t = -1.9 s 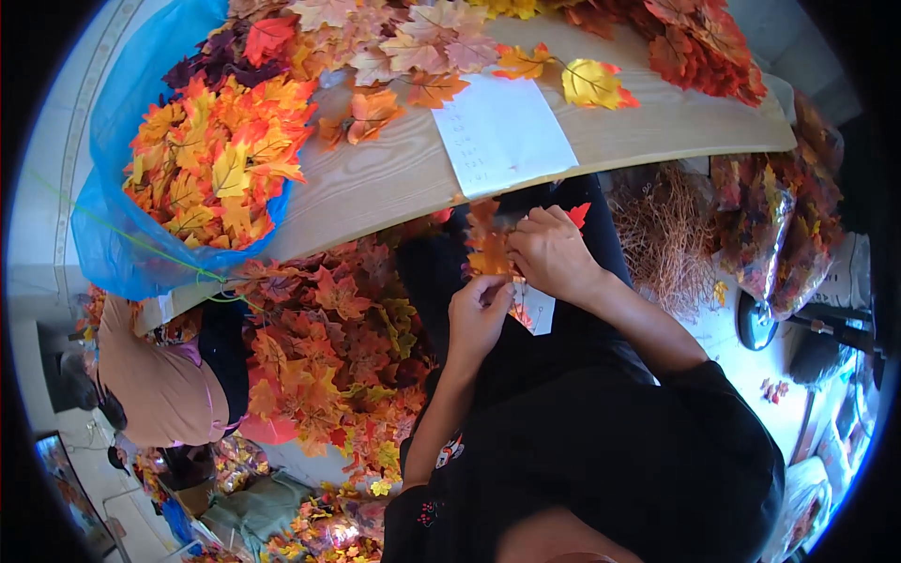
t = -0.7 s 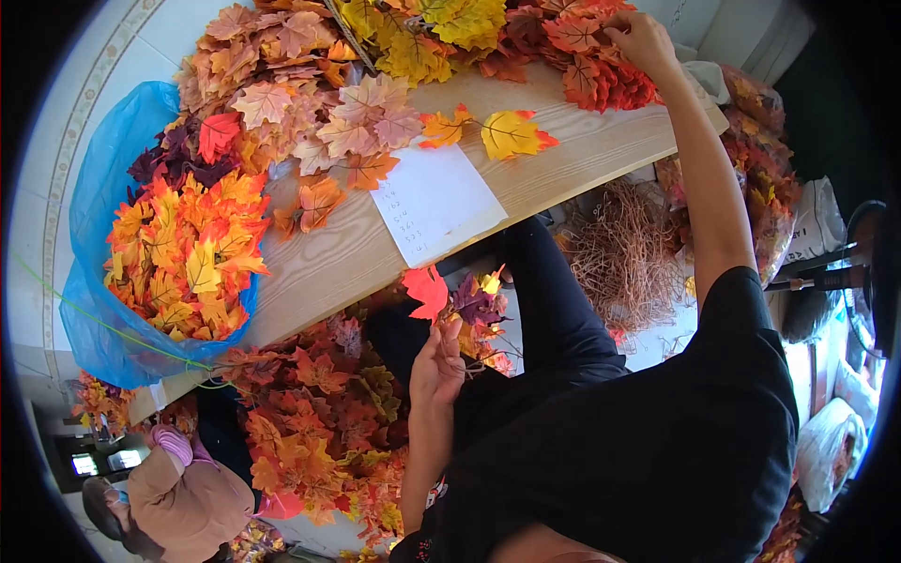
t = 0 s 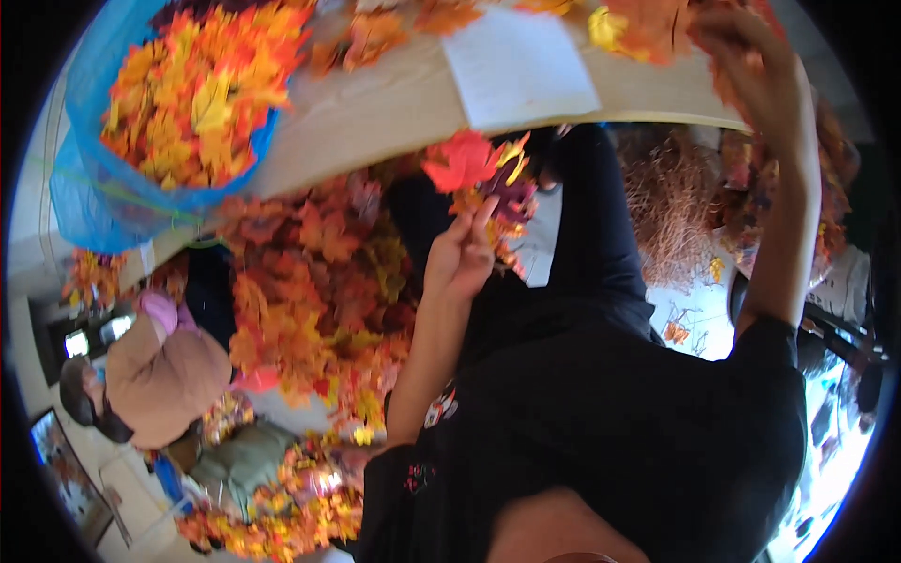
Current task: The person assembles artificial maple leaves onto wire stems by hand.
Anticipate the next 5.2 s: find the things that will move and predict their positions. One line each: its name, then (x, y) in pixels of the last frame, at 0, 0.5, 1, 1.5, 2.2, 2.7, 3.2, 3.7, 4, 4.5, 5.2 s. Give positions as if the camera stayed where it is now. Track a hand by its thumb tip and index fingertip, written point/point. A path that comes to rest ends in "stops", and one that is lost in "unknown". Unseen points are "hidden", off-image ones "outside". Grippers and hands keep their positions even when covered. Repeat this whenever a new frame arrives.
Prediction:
wire stem with maple leaves: (490, 190) (481, 196) (479, 195) (479, 196) (494, 192) (492, 210) (490, 215) (491, 215) (493, 215) (489, 212) (478, 188)
red-orange leaf sprig: (664, 31) (510, 258) (510, 261) (505, 266) (507, 227) hidden hidden hidden hidden hidden hidden
pale peach leaf sprig: hidden hidden hidden hidden hidden hidden hidden outside outside outside (496, 247)
left hand: (465, 212)/(473, 205) (479, 216)/(490, 211) (479, 216)/(488, 211) (482, 224)/(491, 220) (491, 231)/(501, 228) (482, 222)/(490, 222) (476, 222)/(491, 223) (480, 223)/(491, 226) (480, 222)/(491, 225) (475, 219)/(490, 218) (489, 212)/(493, 212)
right hand: (716, 47)/(714, 39) (509, 234)/(504, 223) (505, 231)/(503, 219) (505, 240)/(504, 227) (511, 204)/(512, 197) outside outside outside outside outside (515, 225)/(510, 220)

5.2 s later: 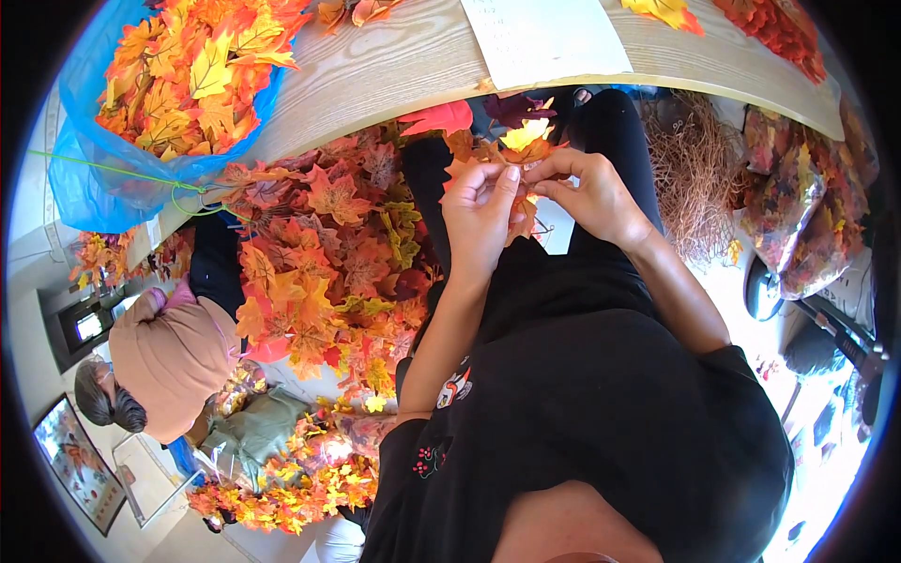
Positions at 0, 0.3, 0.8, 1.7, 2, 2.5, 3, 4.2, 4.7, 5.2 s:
wire stem with maple leaves: (500, 145) (500, 145) (505, 145) (526, 185) (524, 163) (509, 163) (509, 161) (496, 150) (498, 146) (505, 147)
pale peach leaf sprig: (518, 208) (521, 208) (530, 207) (526, 169) (539, 151) (521, 150) (525, 150) (514, 125) (521, 123) (534, 130)
yellow-green leaf sprig: hidden hidden hidden hidden hidden hidden hidden (525, 222) (522, 223) (542, 232)
left hand: (511, 170)/(516, 171) (516, 172)/(516, 171) (519, 173)/(523, 166) (508, 194)/(519, 185) (503, 190)/(514, 180) (492, 200)/(500, 191) (495, 195)/(504, 187) (495, 173)/(501, 161) (497, 172)/(507, 164) (507, 185)/(517, 178)
right hand: (540, 186)/(534, 180) (536, 188)/(530, 180) (540, 171)/(535, 166) (520, 130)/(517, 116) outside outside unknown

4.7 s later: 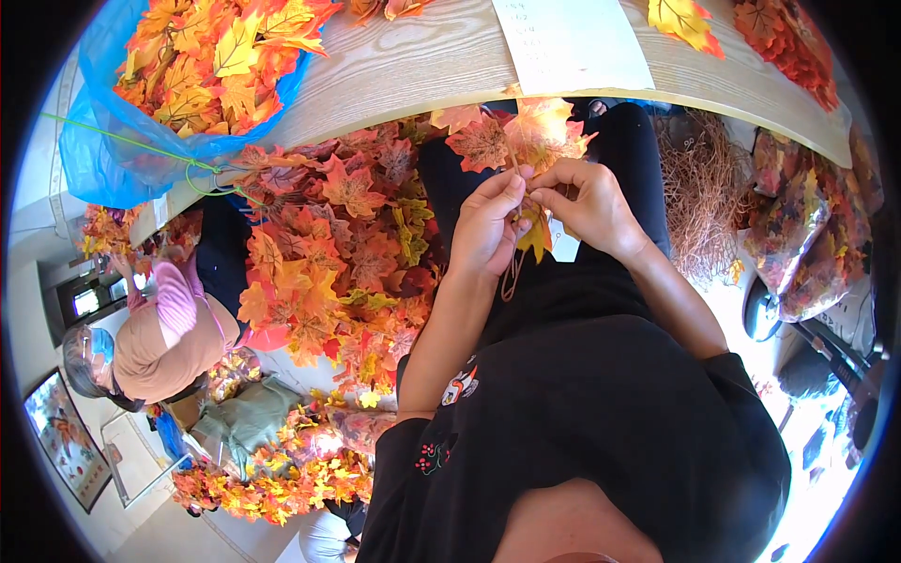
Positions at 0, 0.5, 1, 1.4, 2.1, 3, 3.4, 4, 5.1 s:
wire stem with maple leaves: (518, 151) (524, 152) (533, 160) (527, 163) (519, 149) (518, 150) (517, 151) (524, 145) (539, 166)
yellow and orange leaf sprig: (676, 20) (676, 20) (676, 20) outside (606, 188) (544, 229) (543, 234) (545, 217) (554, 173)
yellow-green leaf sprig: (536, 228) (555, 238) (602, 140) (549, 199) (553, 116) (557, 119) (559, 119) (569, 119) hidden
left hand: (515, 176)/(525, 168) (524, 189)/(534, 183) (537, 205)/(536, 194) (513, 191)/(520, 186) (519, 178)/(525, 172) (519, 183)/(527, 179) (520, 184)/(528, 178) (527, 196)/(533, 188) (490, 181)/(507, 179)
right hand: (541, 196)/(540, 192) (539, 196)/(537, 192) (554, 173)/(553, 171) outside (568, 190)/(569, 188) (541, 202)/(534, 197) (542, 203)/(535, 200) (539, 191)/(535, 187) unknown

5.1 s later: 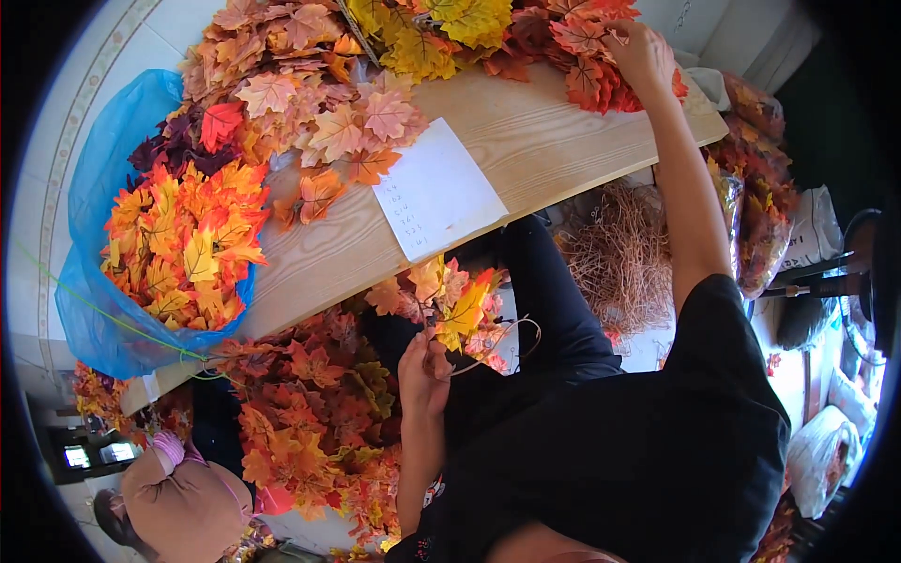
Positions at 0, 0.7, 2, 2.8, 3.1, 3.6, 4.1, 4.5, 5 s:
wire stem with maple leaves: (450, 310) (444, 312) (427, 309) (415, 308) (425, 305) (427, 304) (434, 306) (447, 294) (449, 314)
red-orange leaf sprig: (598, 31) (597, 27) hidden (450, 362) (458, 358) (459, 360) (468, 373) (459, 373) hidden
left hand: (416, 335)/(429, 329) (422, 343)/(431, 333) (433, 326)/(446, 323) (436, 333)/(440, 336) (439, 331)/(440, 334) (447, 334)/(445, 338) (451, 339)/(452, 342) (450, 341)/(445, 322) (429, 333)/(437, 333)
right hand: (610, 30)/(614, 20) (610, 19)/(608, 13) (585, 32)/(582, 26) (459, 347)/(457, 341) (462, 342)/(461, 338) (459, 343)/(460, 342) (459, 347)/(458, 346) (456, 337)/(457, 336) (459, 296)/(461, 293)

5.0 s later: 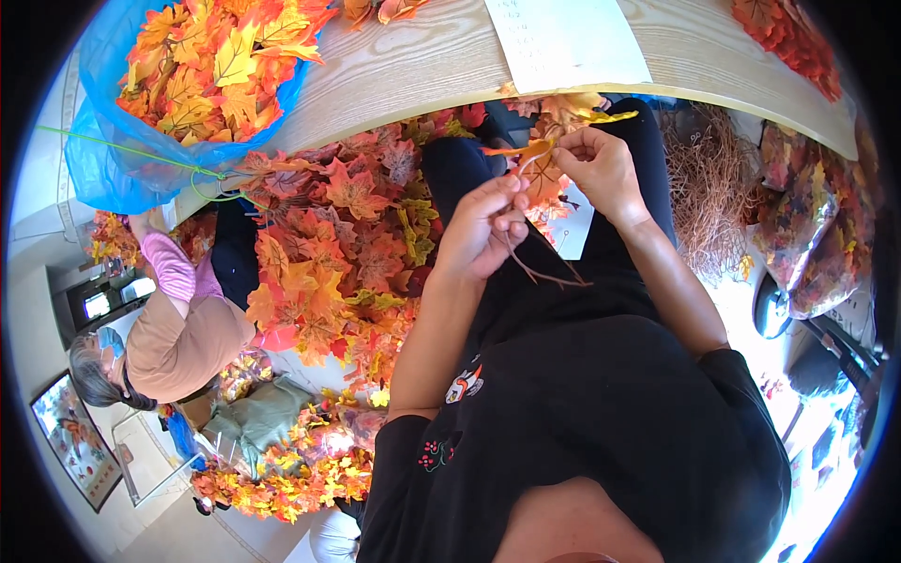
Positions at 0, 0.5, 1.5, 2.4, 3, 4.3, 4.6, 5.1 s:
wire stem with maple leaves: (538, 169) (497, 177) (506, 161) (510, 156) (512, 159) (519, 154) (520, 162) (509, 176)
bright red leaf sprig: hidden hidden outside (569, 238) (563, 240) (559, 241) (542, 217) hidden
left hand: (510, 183)/(519, 187) (493, 182)/(501, 175) (510, 161)/(519, 150) (504, 163)/(517, 163) (498, 171)/(513, 170) (518, 183)/(525, 179) (523, 201)/(523, 195) (498, 200)/(505, 196)
right hand: (555, 152)/(557, 151) (513, 123)/(519, 117) unknown

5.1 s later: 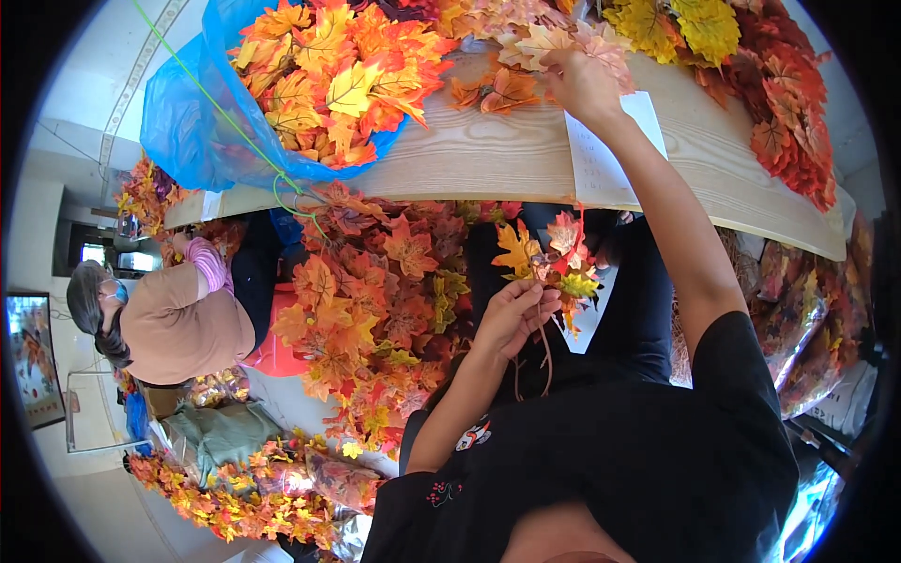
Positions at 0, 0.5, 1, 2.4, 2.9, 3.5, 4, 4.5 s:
wire stem with maple leaves: (549, 267) (545, 266) (533, 269) (576, 256) (572, 252) (558, 255) (561, 256) (533, 253)
bright red leaf sprig: hidden hidden hidden (610, 265) (601, 234) hidden hidden hidden
peach and orange leaf sprig: (542, 49) (544, 45) (556, 245) (557, 249) hidden hidden hidden hidden
yellow-green leaf sprig: hidden hidden hidden hidden hidden outside (673, 15) (616, 315)
left hand: (537, 285)/(542, 284) (534, 286)/(539, 283) (516, 270)/(524, 265) (560, 280)/(571, 278) (545, 291)/(553, 297) (525, 278)/(534, 270) (529, 275)/(540, 267) (545, 265)/(550, 265)
right hand: (551, 74)/(551, 64) (543, 58)/(551, 63) (605, 250)/(610, 248) (569, 294)/(569, 289) (570, 283)/(569, 277) (672, 18)/(673, 13) outside (616, 297)/(615, 293)

